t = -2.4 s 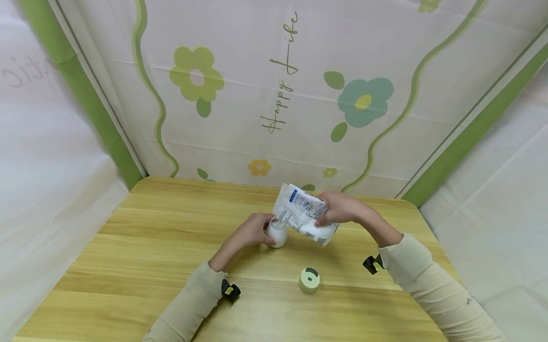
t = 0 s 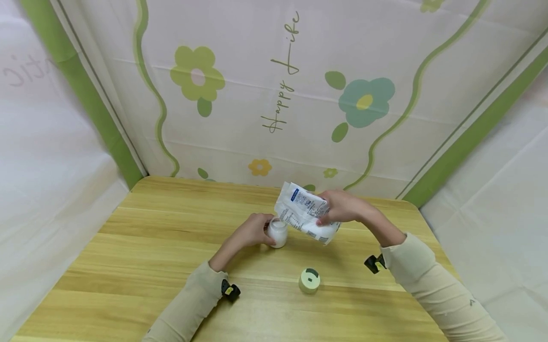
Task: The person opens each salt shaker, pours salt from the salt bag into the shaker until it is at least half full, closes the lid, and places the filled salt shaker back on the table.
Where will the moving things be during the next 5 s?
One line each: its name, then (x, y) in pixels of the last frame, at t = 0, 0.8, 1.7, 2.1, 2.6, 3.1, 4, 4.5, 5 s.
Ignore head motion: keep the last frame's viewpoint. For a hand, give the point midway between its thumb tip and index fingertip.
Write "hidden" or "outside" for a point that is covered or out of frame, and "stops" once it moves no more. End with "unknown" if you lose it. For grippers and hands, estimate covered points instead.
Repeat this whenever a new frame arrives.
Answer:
white salt bag: (305, 213) (305, 214) (305, 214) (304, 213) (307, 215) (310, 220) (337, 223) (343, 224) (344, 223)
right hand: (317, 219) (316, 220) (315, 220) (315, 220) (318, 222) (320, 230) (339, 230) (346, 231) (347, 231)

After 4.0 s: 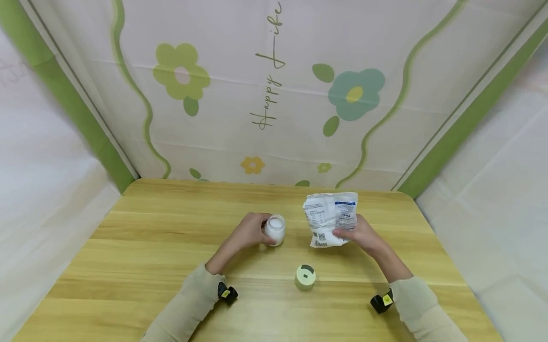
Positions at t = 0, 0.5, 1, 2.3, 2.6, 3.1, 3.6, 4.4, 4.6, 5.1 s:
white salt bag: (330, 219) (337, 220) (339, 219) (344, 234) (344, 233) (344, 229) stops
right hand: (333, 226) (340, 227) (341, 227) (348, 243) (348, 239) (349, 235) (351, 236) (363, 249) (344, 256) (301, 277)

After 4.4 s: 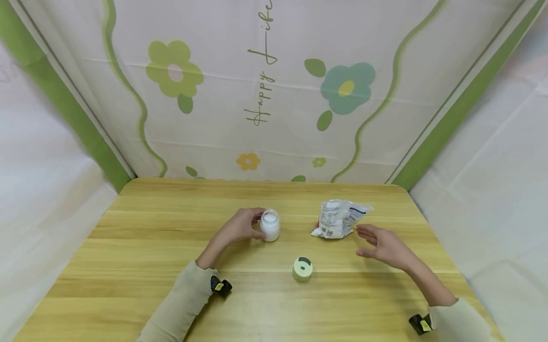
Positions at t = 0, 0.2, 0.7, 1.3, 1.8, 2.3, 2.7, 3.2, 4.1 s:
pale green shaker lid: (302, 269) (302, 269) (302, 269) (299, 261) (296, 223) (288, 211) (285, 209) (285, 208) (281, 211)
right hand: (358, 240) (339, 247) (298, 269) (295, 262) (291, 225) (283, 212) (281, 210) stops

